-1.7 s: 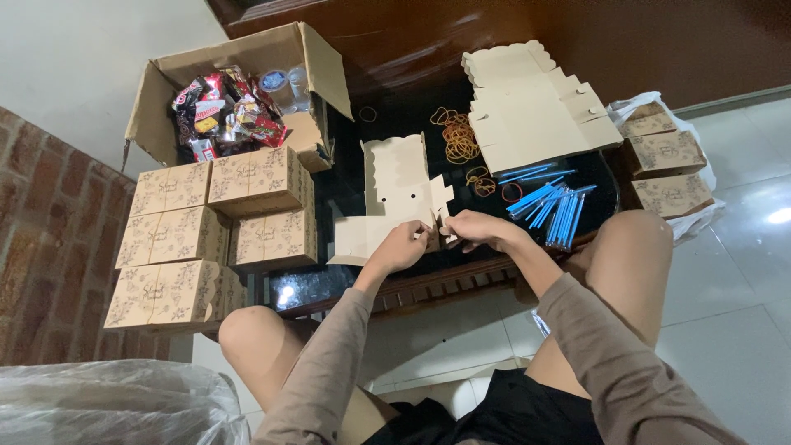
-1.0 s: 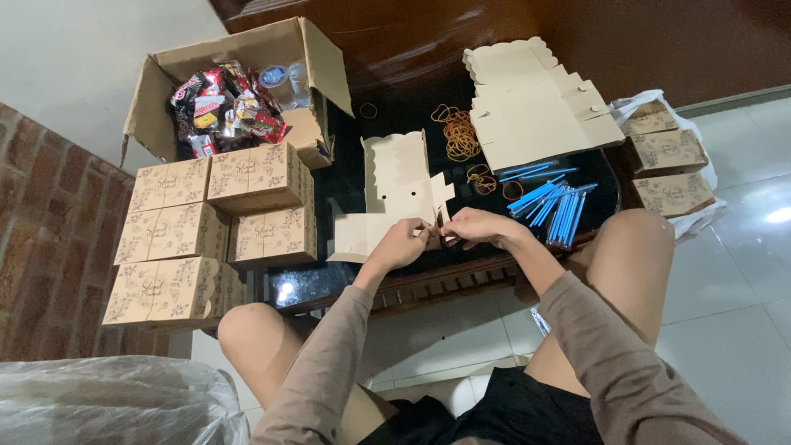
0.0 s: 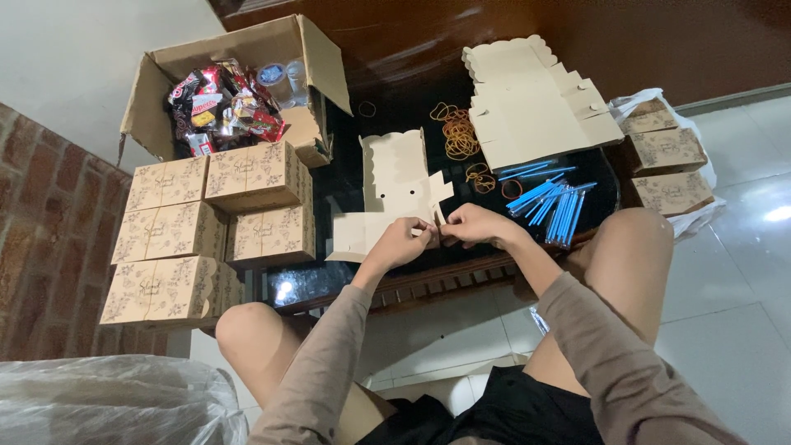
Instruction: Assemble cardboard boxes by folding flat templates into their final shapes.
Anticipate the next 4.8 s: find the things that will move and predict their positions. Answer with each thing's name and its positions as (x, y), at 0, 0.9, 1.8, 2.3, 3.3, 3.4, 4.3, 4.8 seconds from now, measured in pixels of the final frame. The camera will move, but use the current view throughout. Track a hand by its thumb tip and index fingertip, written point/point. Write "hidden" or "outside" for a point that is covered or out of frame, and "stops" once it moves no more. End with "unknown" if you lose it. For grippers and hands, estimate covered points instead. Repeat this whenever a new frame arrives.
kraft cardboard box template with scalloped lid: (397, 198) (397, 198) (397, 197) (396, 197) (393, 198) (393, 199) (419, 188) (419, 186)
left hand: (431, 232)/(434, 233) (430, 230)/(432, 231) (427, 229)/(423, 231) (434, 232)/(430, 233) (395, 257)/(397, 248) (392, 253)/(401, 249) (386, 251)/(385, 240) (370, 237)/(373, 233)
right hand: (432, 230)/(446, 242) (435, 224)/(439, 233) (437, 222)/(446, 222) (436, 227)/(443, 203) (413, 245)/(416, 218) (422, 246)/(426, 233) (405, 253)/(418, 219) (414, 242)/(421, 232)

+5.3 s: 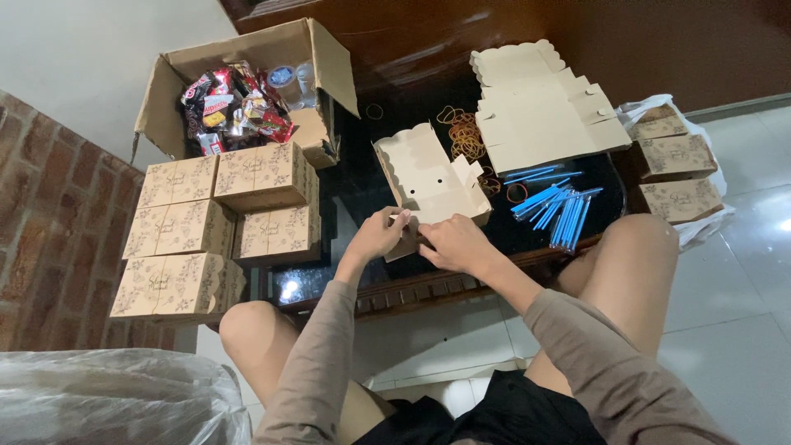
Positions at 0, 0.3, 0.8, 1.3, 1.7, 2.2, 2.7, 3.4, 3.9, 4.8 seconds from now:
left hand: (407, 213)/(403, 214) (407, 216)/(401, 215) (384, 216)/(376, 214) (406, 219)/(405, 217) (410, 224)/(407, 227) (409, 227)/(410, 236) (403, 234)/(414, 245) (414, 234)/(419, 245) (423, 225)/(416, 243) (415, 230)/(410, 234)
right hand: (419, 245)/(425, 234) (414, 234)/(427, 242) (414, 234)/(427, 241) (413, 234)/(418, 229) (413, 230)/(420, 238) (416, 230)/(423, 242) (421, 229)/(426, 239) (425, 227)/(421, 232) (422, 235)/(429, 244) (428, 234)/(429, 241)

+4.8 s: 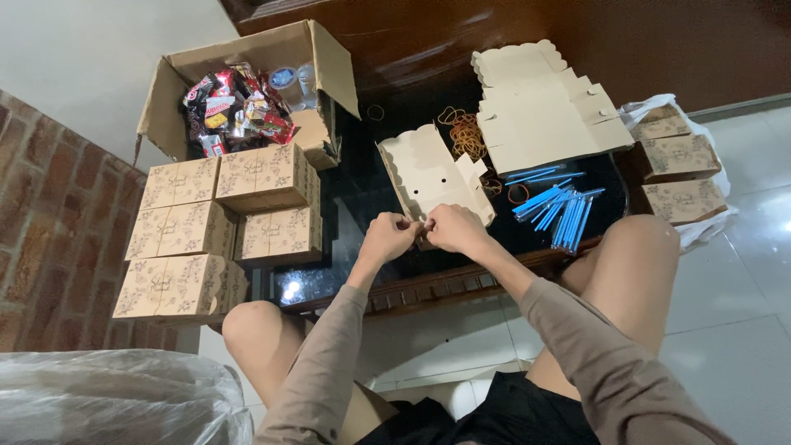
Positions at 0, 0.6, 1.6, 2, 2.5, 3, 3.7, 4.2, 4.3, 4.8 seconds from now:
kraft cardboard box template with scalloped lid: (431, 190) (434, 190) (438, 205) (438, 207) (437, 218) (435, 210) (438, 210) (434, 210) (432, 211) (423, 214)
left hand: (419, 228)/(414, 233) (415, 225)/(413, 234) (409, 201)/(409, 210) (412, 200)/(407, 219) (408, 201)/(403, 215) (410, 206)/(399, 241) (420, 211)/(407, 240) (419, 211)/(405, 238) (418, 210)/(405, 235) (420, 252)/(423, 224)
right hand: (432, 233)/(433, 240) (426, 251)/(431, 247) (431, 242)/(440, 253) (431, 233)/(417, 220) (428, 257)/(426, 245) (425, 250)/(428, 243) (486, 194)/(487, 182) (489, 219)/(469, 208) (488, 222)/(466, 218) (473, 225)/(450, 226)

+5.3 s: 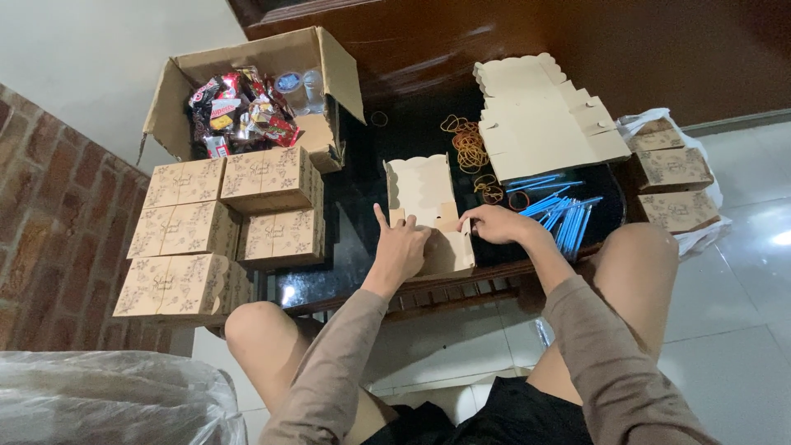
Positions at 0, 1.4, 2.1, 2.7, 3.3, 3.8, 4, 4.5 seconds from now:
left hand: (416, 253)/(424, 237) (413, 249)/(428, 234) (411, 254)/(421, 231) (417, 248)/(417, 228) (417, 244)/(415, 230) (391, 226)/(375, 217) (395, 232)/(388, 215) (402, 254)/(393, 229)
right hand: (474, 224)/(457, 232) (476, 227)/(460, 222) (486, 214)/(469, 212) (483, 215)/(471, 212) (470, 219)/(469, 219) (472, 209)/(466, 203) (468, 207)/(456, 205) (460, 200)/(452, 203)

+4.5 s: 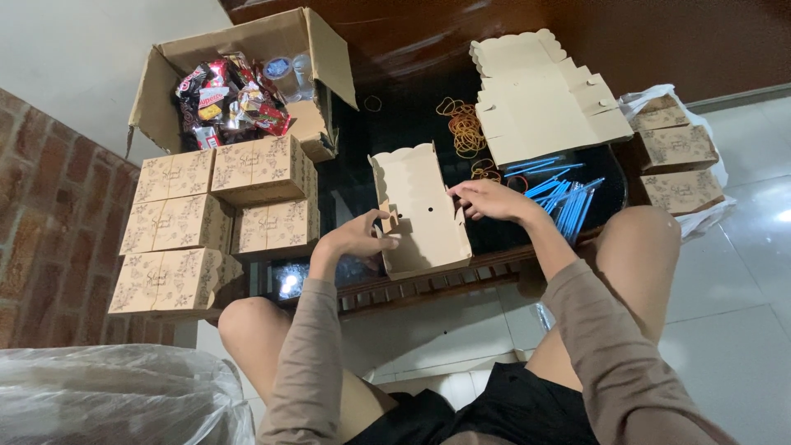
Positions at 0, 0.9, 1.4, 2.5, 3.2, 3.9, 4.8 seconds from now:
kraft cardboard box template with scalloped lid: (417, 211) (421, 212) (422, 208) (422, 207) (414, 200) (393, 199) (392, 200)
left hand: (396, 245)/(387, 218) (396, 247)/(398, 206) (400, 236)/(388, 217) (388, 229)/(375, 194) (408, 208)/(405, 204) (426, 211)/(425, 214) (421, 213)/(420, 215)
right hand: (455, 187)/(448, 191) (455, 198)/(452, 201) (457, 194)/(459, 201) (448, 206)/(461, 170) (437, 209)/(451, 196) (431, 219)/(431, 214) (431, 212)/(426, 220)

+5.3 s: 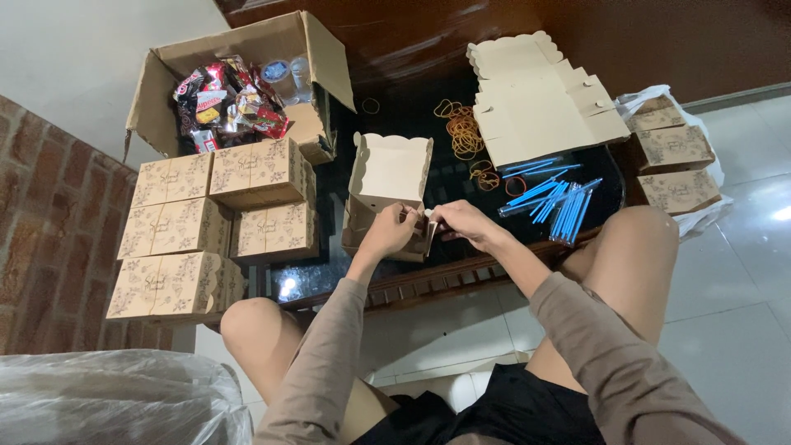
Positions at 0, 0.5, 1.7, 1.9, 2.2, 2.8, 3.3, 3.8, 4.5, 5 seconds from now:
kraft cardboard box template with scalloped lid: (389, 201) (389, 201) (390, 202) (389, 201) (390, 201) (389, 203) (390, 203) (399, 205) (431, 206) (433, 199)
left hand: (415, 214)/(413, 217) (414, 213)/(413, 216) (419, 215)/(417, 217) (420, 215)/(417, 220) (416, 210)/(414, 213) (421, 215)/(417, 216) (417, 219)/(414, 226) (424, 232)/(427, 233) (394, 218)/(385, 203) (412, 236)/(402, 216)
right hand: (433, 218)/(430, 226) (429, 215)/(430, 224) (427, 216)/(428, 223) (424, 218)/(426, 223) (423, 221)/(427, 225) (422, 218)/(424, 221) (419, 207)/(428, 226) (432, 220)/(442, 229) (469, 198)/(474, 197) (475, 191)/(476, 191)

